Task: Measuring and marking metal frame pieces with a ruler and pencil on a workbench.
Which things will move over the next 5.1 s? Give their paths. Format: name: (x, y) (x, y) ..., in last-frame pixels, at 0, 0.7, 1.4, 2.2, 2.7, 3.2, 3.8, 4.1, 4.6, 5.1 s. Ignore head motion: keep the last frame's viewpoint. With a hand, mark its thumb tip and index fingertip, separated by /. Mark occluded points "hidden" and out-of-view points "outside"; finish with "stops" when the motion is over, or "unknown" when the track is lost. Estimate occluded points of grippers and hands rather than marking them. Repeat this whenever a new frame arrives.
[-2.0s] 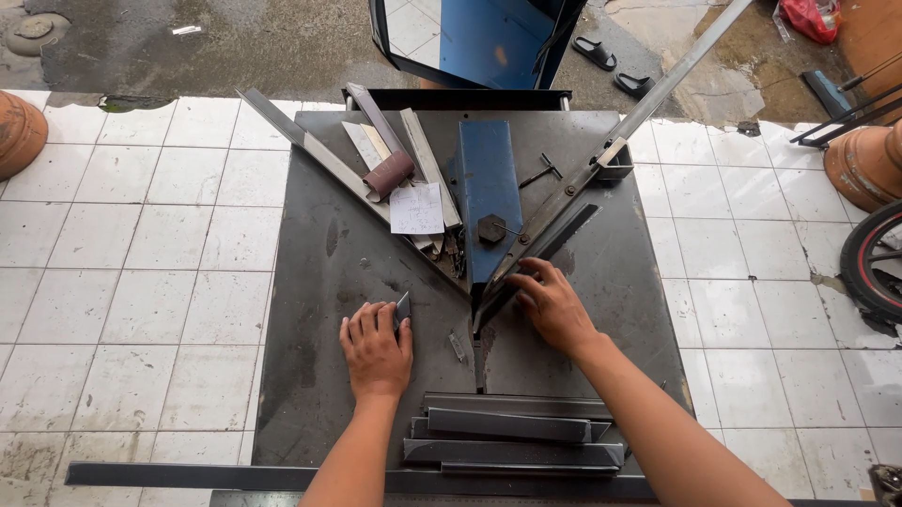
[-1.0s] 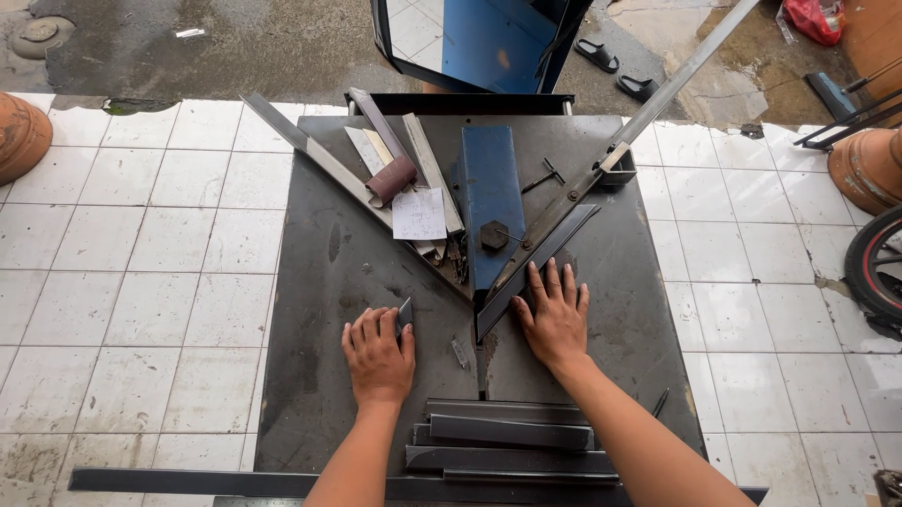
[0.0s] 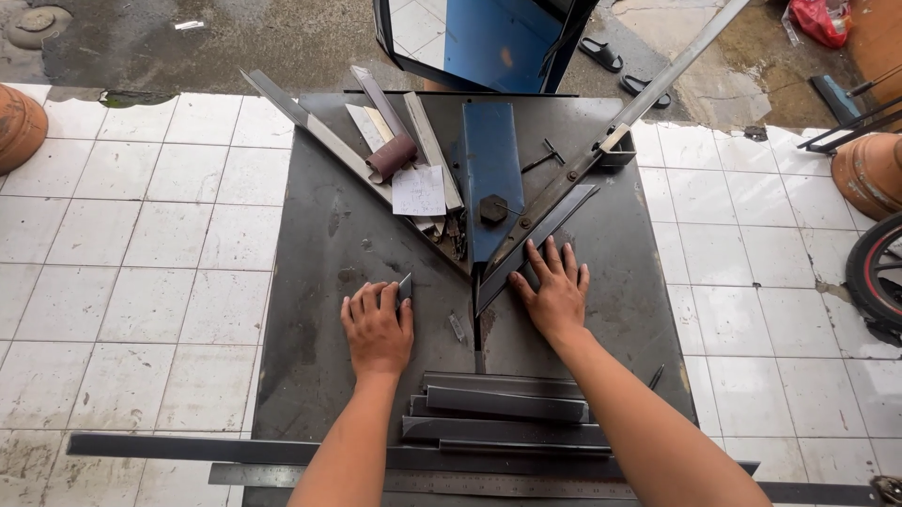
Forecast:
dark mitred frame strip: (536, 248) (539, 278) (542, 271) (537, 270) (535, 251) (534, 255) (538, 273) (540, 278) (544, 285) (539, 273)
small dark frame offcut: (404, 289) (402, 316) (405, 315) (404, 313) (404, 292) (404, 297) (403, 320) (391, 317) hidden hidden
left hand: (405, 302)/(395, 289) (404, 329)/(393, 318) (406, 328)/(395, 316) (405, 328)/(395, 316) (404, 305)/(395, 294) (404, 310)/(395, 299) (433, 345)/(427, 323) (396, 337)/(398, 321) stops
right hand: (512, 277)/(528, 243) (516, 315)/(504, 297) (539, 294)/(552, 263) (519, 297)/(532, 267) (517, 278)/(530, 249) (517, 281)/(530, 252) (520, 302)/(533, 272) (523, 311)/(514, 291) (519, 318)/(516, 305) (524, 303)/(530, 274)

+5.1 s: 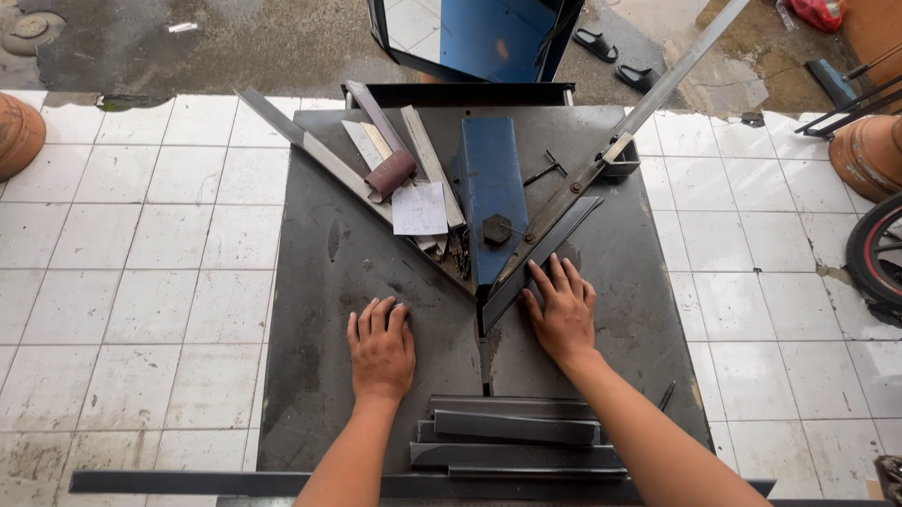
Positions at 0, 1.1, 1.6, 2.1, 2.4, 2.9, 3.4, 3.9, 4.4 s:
dark mitred frame strip: (540, 261) (537, 260) (533, 225) (536, 251) (540, 261) (540, 265) (540, 253) stops
left hand: (403, 325)/(405, 314) (402, 325)/(403, 313) (400, 279)/(402, 268) (401, 313)/(403, 303) (400, 318)/(402, 309) stops
right hand: (526, 291)/(531, 263) (521, 293)/(527, 265) (515, 251)/(523, 225) (518, 284)/(526, 257) (517, 306)/(504, 284) (521, 309)/(513, 300) (527, 284)/(532, 257) (516, 285)/(526, 254) (515, 287)/(526, 255)

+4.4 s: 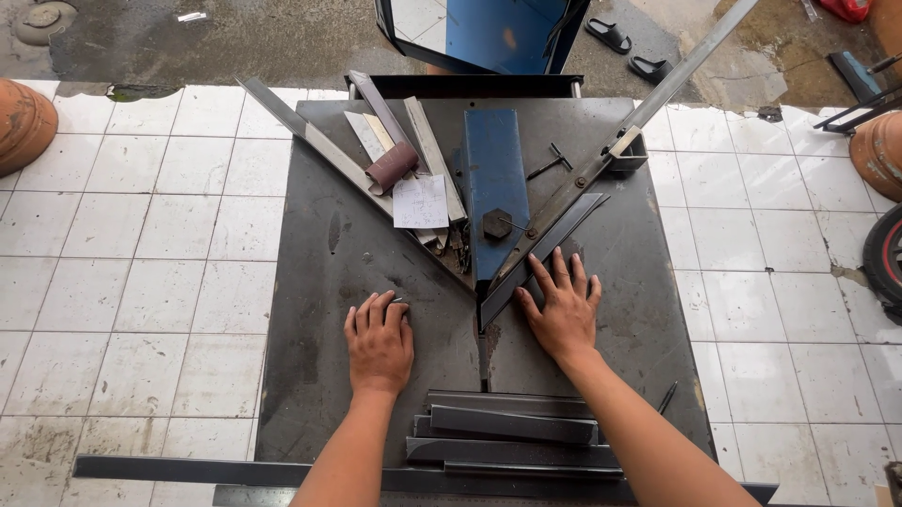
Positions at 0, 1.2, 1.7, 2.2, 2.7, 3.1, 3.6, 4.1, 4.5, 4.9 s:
small dark frame offcut: (399, 303) (399, 287) (515, 280) (620, 275) (714, 270) (618, 252) hidden hidden hidden hidden
left hand: (403, 320)/(404, 313) (401, 303)/(403, 296) (485, 312)/(487, 293) (649, 290)/(653, 261) (674, 272)/(691, 244) (694, 263)/(696, 242) (701, 259)/(695, 243) (702, 259)/(701, 247) (579, 333)/(587, 326) (426, 335)/(403, 283)
right hand: (518, 291)/(530, 258) (517, 275)/(529, 244) (517, 281)/(533, 262) (664, 276)/(626, 265) (722, 246)/(701, 245) (605, 232)/(610, 234) (597, 248)/(591, 244) (660, 225)/(651, 218) (616, 251)/(602, 247) (517, 305)/(524, 268)

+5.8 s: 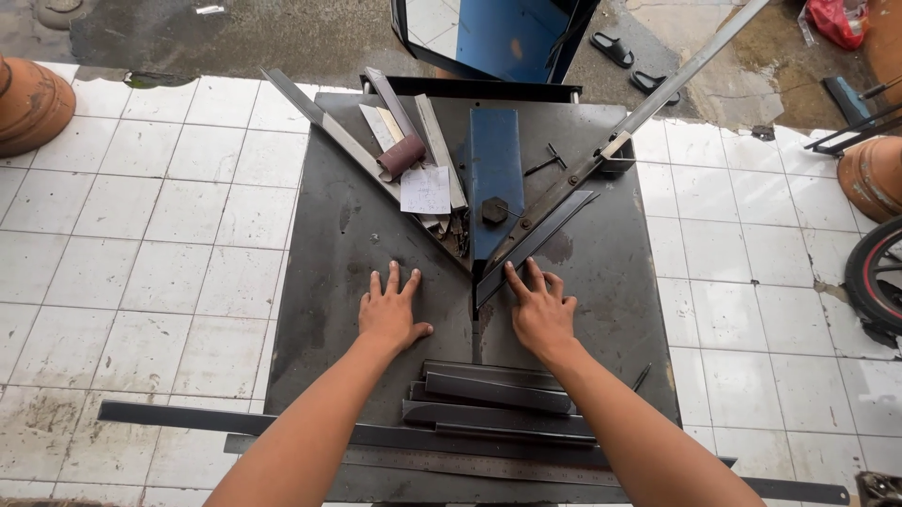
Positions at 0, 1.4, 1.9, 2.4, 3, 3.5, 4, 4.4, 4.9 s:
dark mitred frame strip: (534, 246) (543, 240) (517, 255) (520, 254) stops
left hand: (430, 330)/(415, 274) (584, 263)/(567, 271) (595, 258)/(563, 226) (596, 258)/(570, 222) (602, 256)/(574, 217) stops
right hand: (525, 308)/(507, 266) (532, 302)/(520, 288) (533, 310)/(531, 288) (664, 254)/(650, 256) (591, 154)/(603, 148) (594, 156)/(595, 141) (610, 138)/(617, 129) (606, 139)/(617, 137) (622, 120)/(611, 119)

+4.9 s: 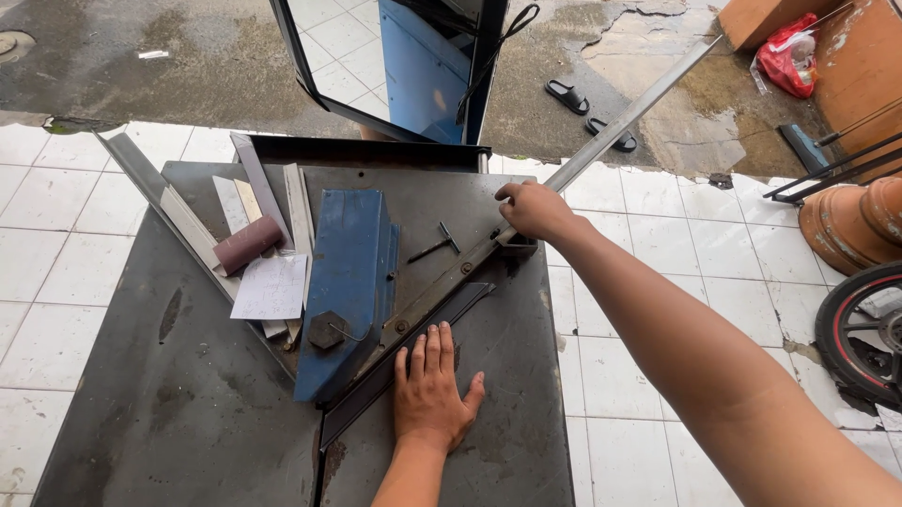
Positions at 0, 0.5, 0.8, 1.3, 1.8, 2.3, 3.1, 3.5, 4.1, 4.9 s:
dark mitred frame strip: (403, 362) (404, 364) (404, 363) (404, 363) (402, 364) (404, 361) (404, 362) (403, 363) (396, 362) (388, 375)
triangular metal stop block: (516, 239) (490, 264) (487, 268) (486, 270) (485, 268) (485, 265) (487, 264) (486, 265) (478, 263) (478, 263)
left hand: (480, 375)/(443, 325) (480, 376)/(444, 325) (480, 377)/(444, 325) (480, 377)/(444, 326) (481, 377)/(445, 326) (481, 378)/(445, 327) (479, 378)/(444, 326) (477, 378)/(441, 326) (472, 383)/(439, 336) outside
right hand: (505, 203)/(499, 198) (483, 226)/(471, 226) (476, 231)/(467, 233) (463, 259)/(481, 264) (460, 260)/(470, 243) (461, 264)/(466, 253) (471, 248)/(495, 239) (474, 242)/(490, 241) (504, 317)/(519, 298) (357, 434)/(353, 385)

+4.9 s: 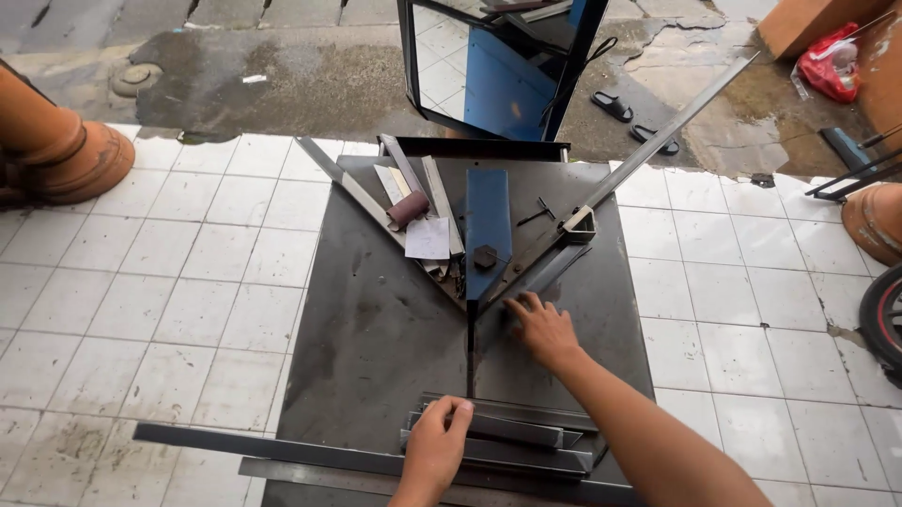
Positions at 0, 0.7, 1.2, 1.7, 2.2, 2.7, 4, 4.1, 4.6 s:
dark mitred frame strip: (533, 292) (579, 350) (492, 399) (478, 448) (493, 442) (500, 449) (508, 449) (507, 444) (513, 401)
short dark frame strip: (496, 427) (496, 427) (496, 427) (496, 427) (493, 424) (499, 424) (479, 412) stops
left hand: (465, 402)/(475, 419) (479, 355)/(497, 350) (372, 391)/(399, 379) (457, 430)/(459, 424) (480, 475)/(482, 462) (475, 466)/(481, 460) (484, 465)/(488, 437) (481, 462)/(484, 448) (485, 476)/(484, 462)
right hand: (513, 330)/(507, 299) (545, 358)/(522, 348) (547, 420)/(536, 398) (509, 468)/(492, 441) (535, 458)/(521, 430) (548, 439)/(539, 422) (583, 480)/(577, 446) (581, 463)/(579, 442) (584, 418)/(582, 400)

